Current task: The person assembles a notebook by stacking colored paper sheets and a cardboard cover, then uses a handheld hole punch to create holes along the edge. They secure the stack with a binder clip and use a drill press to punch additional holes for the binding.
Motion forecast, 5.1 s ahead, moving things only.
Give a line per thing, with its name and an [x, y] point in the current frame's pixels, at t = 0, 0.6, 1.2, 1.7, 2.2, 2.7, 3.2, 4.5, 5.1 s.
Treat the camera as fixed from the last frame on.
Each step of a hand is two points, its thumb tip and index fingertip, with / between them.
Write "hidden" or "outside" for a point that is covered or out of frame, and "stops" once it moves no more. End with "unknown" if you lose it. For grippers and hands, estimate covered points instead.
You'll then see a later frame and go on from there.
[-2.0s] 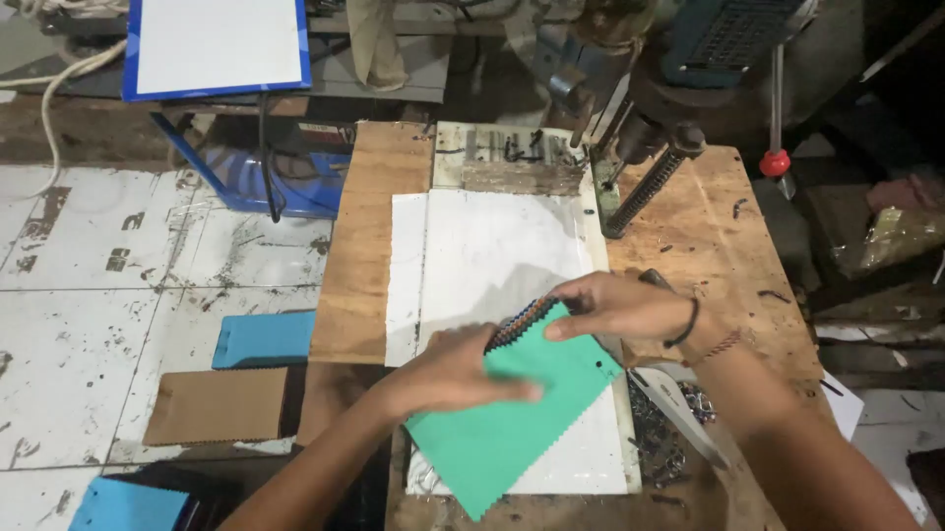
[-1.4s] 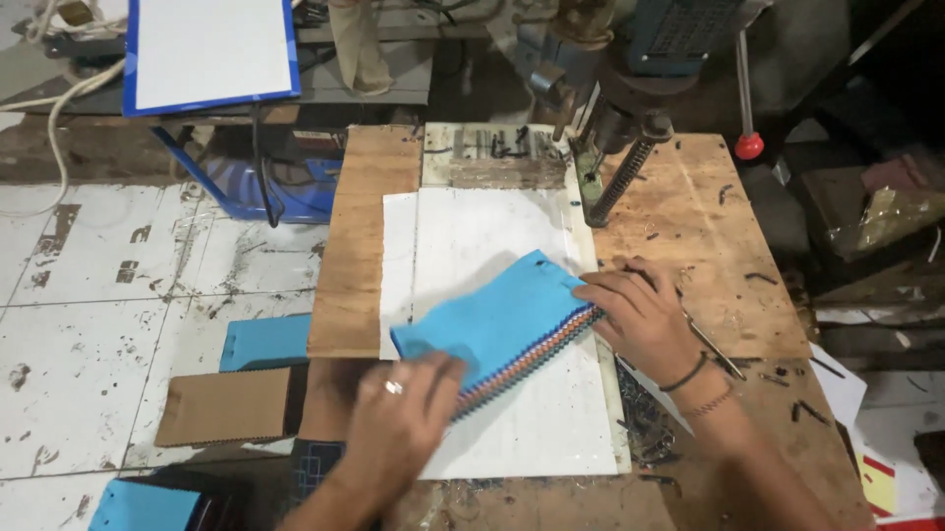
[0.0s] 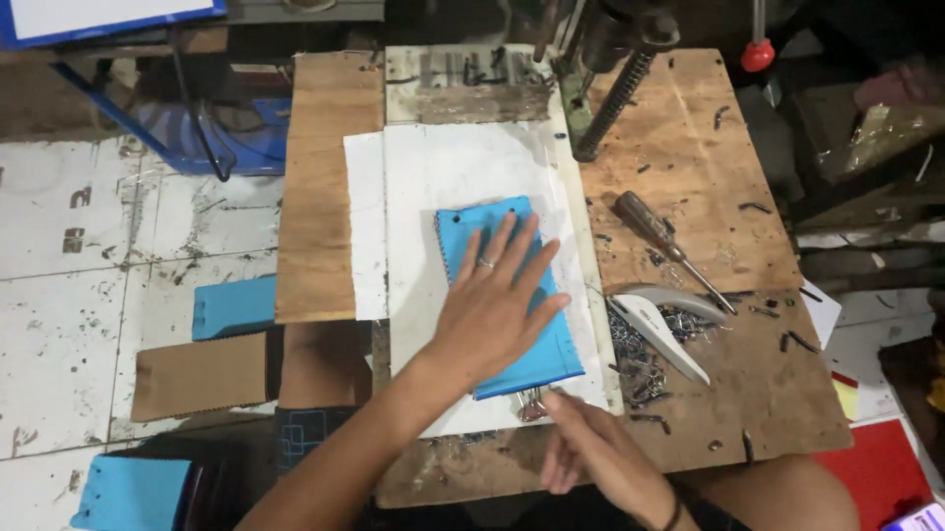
punched swatch stack with blue top and green back: [506, 298] [506, 298] [489, 300] [412, 246] [327, 177] [316, 174] stops
brown-topped swatch stack: [201, 376] [201, 376] [201, 376] [201, 376] [201, 376] [201, 376] [201, 382] [145, 381] [505, 314]
black binder clip: [532, 401] [565, 417] hidden hidden hidden hidden hidden hidden hidden
left hand: [566, 301]/[557, 241] [570, 315]/[557, 254] [447, 304]/[451, 331] [382, 233]/[379, 227] [293, 169]/[296, 175] [177, 275]/[170, 260] [159, 408]/[137, 408] [137, 440]/[146, 407] [474, 378]/[464, 361]
right hand: [549, 392]/[531, 431] [576, 438]/[550, 469] [529, 314]/[542, 311] [430, 262]/[468, 254] [338, 186]/[386, 178] [294, 213]/[313, 197] [173, 404]/[163, 390] outside [489, 231]/[487, 209]

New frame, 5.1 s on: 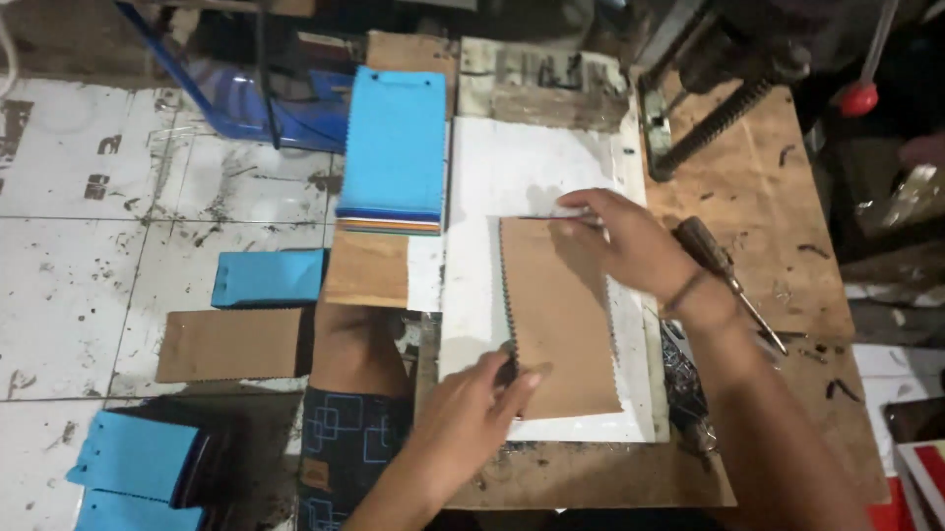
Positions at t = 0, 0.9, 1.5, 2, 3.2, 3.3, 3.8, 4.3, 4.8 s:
left hand: [539, 376]/[515, 358] [511, 428]/[524, 395] [535, 253]/[500, 273] [531, 301]/[518, 279] [510, 407]/[526, 398] [518, 407]/[522, 397] [521, 399]/[517, 394] [525, 415]/[523, 407] [519, 415]/[518, 408]
right hand: [564, 229]/[561, 207] [597, 431]/[593, 394] [601, 419]/[592, 387] [608, 427]/[603, 387] [580, 425]/[577, 393] [580, 428]/[581, 393] [593, 403]/[591, 389] [590, 409]/[589, 394] [598, 404]/[594, 398]

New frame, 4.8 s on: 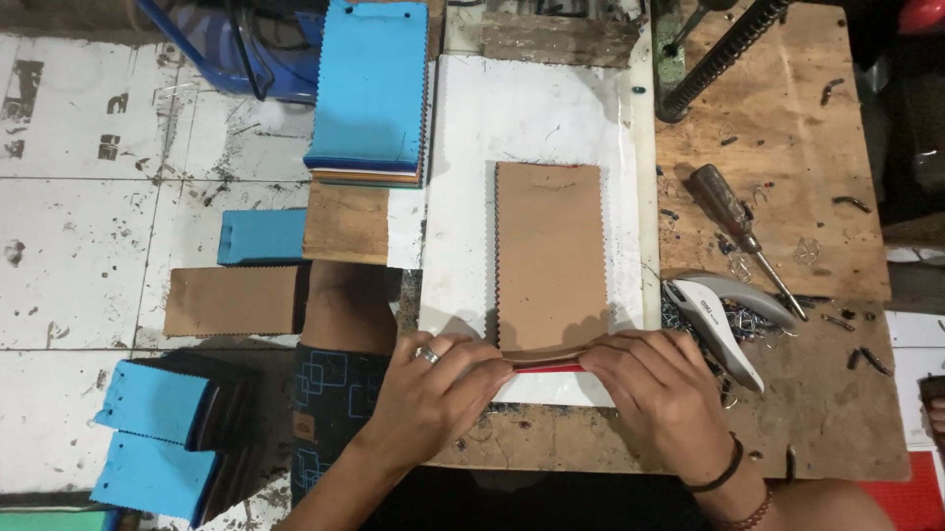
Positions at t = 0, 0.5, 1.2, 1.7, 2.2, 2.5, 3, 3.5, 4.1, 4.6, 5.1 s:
brown-topped swatch stack: [551, 265] [557, 267] [563, 264] [576, 277] [575, 289] [570, 289] [568, 294] [566, 291] [568, 291] [563, 286] [560, 284]
white and gray plier stapler: [718, 322] [718, 322] [718, 310] [685, 265] [591, 221] [579, 195] [558, 190] [552, 194] [557, 205] [549, 192] [557, 204]
left hand: [507, 371]/[506, 365] [501, 376]/[522, 358] [520, 377]/[528, 347] [568, 355]/[573, 359] [540, 181]/[539, 172] [535, 182]/[534, 175] [531, 178]/[526, 184] [531, 176]/[522, 182] [523, 180]/[519, 186] stops
right hand: [593, 363]/[589, 357] [601, 384]/[583, 359] [733, 301]/[719, 260] [678, 256]/[688, 207] [591, 237]/[601, 204] [585, 209]/[592, 186] [558, 207]/[573, 187] [560, 213]/[575, 198] [563, 222]/[572, 201] [543, 205]/[555, 195] [559, 224]/[555, 191]

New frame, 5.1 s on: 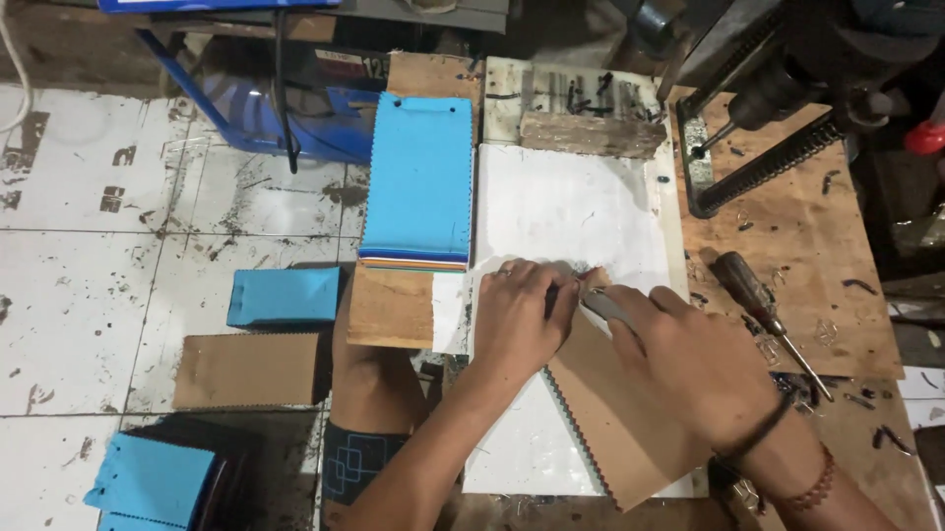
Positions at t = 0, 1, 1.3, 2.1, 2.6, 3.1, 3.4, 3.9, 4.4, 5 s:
brown-topped swatch stack: [614, 389] [608, 392] [608, 390] [605, 393] [608, 388] [605, 392] [598, 388] [614, 368] [611, 369] [603, 342]
white and gray plier stapler: [608, 310] [606, 319] [596, 304] [600, 320] [738, 398] [754, 365] stops
left hand: [571, 284]/[566, 292] [572, 290]/[570, 289] [573, 290]/[568, 290] [579, 294]/[576, 294] [576, 302]/[574, 290] [579, 437]/[563, 380] [584, 429]/[564, 366] [611, 386]/[582, 321] [591, 498]/[613, 462] [554, 472]/[580, 428]
right hand: [611, 329]/[602, 292] [612, 338]/[618, 299] [608, 320]/[601, 301] [623, 346]/[617, 309] [764, 370]/[729, 337] [545, 294]/[535, 264] [545, 283]/[509, 268] [703, 365]/[684, 344] [644, 498]/[650, 438] [641, 475]/[638, 428]

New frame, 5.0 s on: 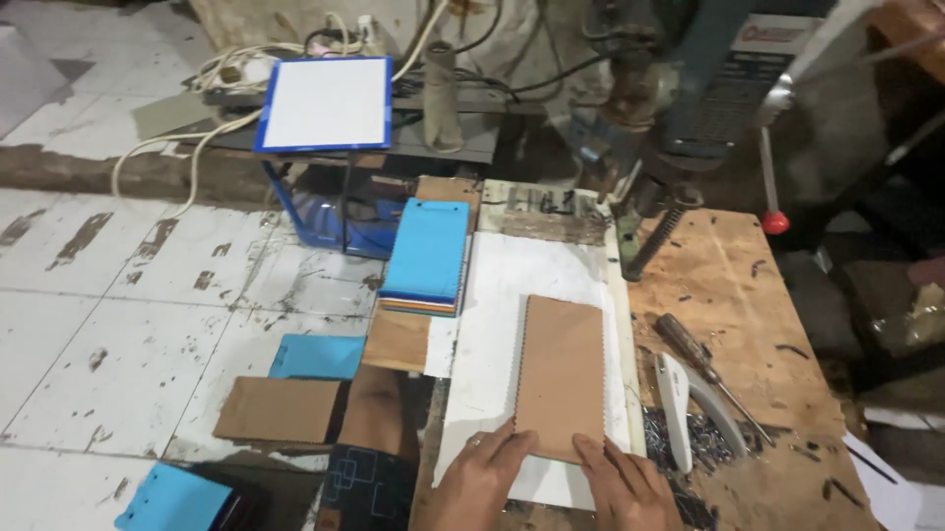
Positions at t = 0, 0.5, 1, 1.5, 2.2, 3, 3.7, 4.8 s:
brown-topped swatch stack: [561, 378] [555, 370] [554, 369] [581, 317] stops
unpunched blue-topped swatch stack: [317, 357] [317, 357] [317, 357] [317, 357] [301, 362] [317, 374] [248, 333] [557, 375]
left hand: [513, 476]/[532, 434] [495, 468]/[523, 425] [504, 464]/[520, 434] [330, 441]/[335, 421] [298, 394]/[231, 375] [306, 391]/[242, 370] [258, 365]/[189, 344] [550, 374]/[538, 399]
right hand: [581, 476]/[577, 433] [578, 462]/[571, 425] [578, 449]/[573, 435] [460, 410]/[464, 382] [282, 358]/[276, 362] [299, 352]/[283, 356] [247, 310]/[234, 297] [549, 302]/[546, 298]

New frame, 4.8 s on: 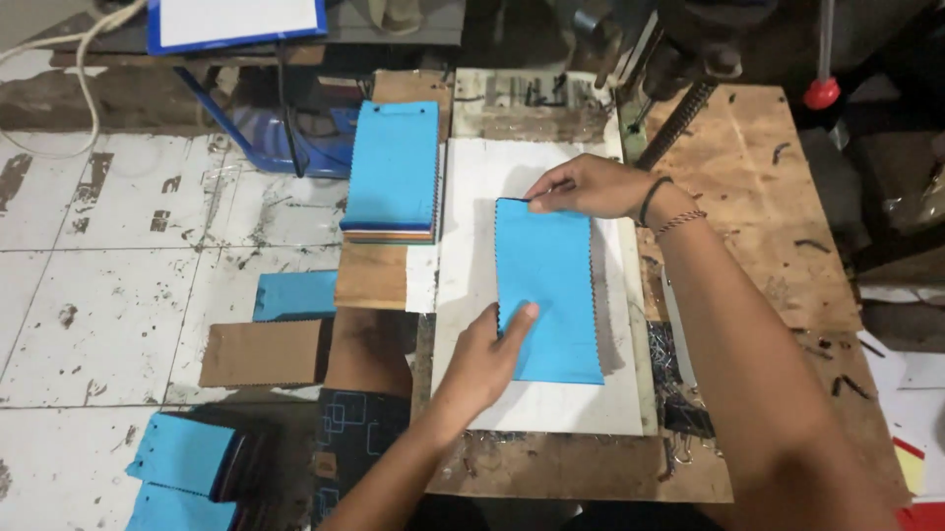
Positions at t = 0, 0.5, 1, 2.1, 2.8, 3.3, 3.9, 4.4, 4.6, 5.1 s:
left hand: [537, 295]/[526, 320] [506, 319]/[496, 325] [510, 324]/[501, 333] [512, 322]/[499, 331] [495, 308]/[502, 317] [506, 312]/[511, 332] [507, 312]/[504, 333] [518, 281]/[501, 324] [525, 242]/[475, 271] [519, 225]/[481, 252]
right hand: [531, 208]/[528, 203] [563, 211]/[564, 182] [567, 212]/[567, 198] [577, 214]/[568, 188] [552, 372]/[550, 342] [552, 376]/[555, 345] [559, 370]/[560, 354] [562, 367]/[557, 355] [560, 372]/[556, 355] [548, 377]/[553, 357]

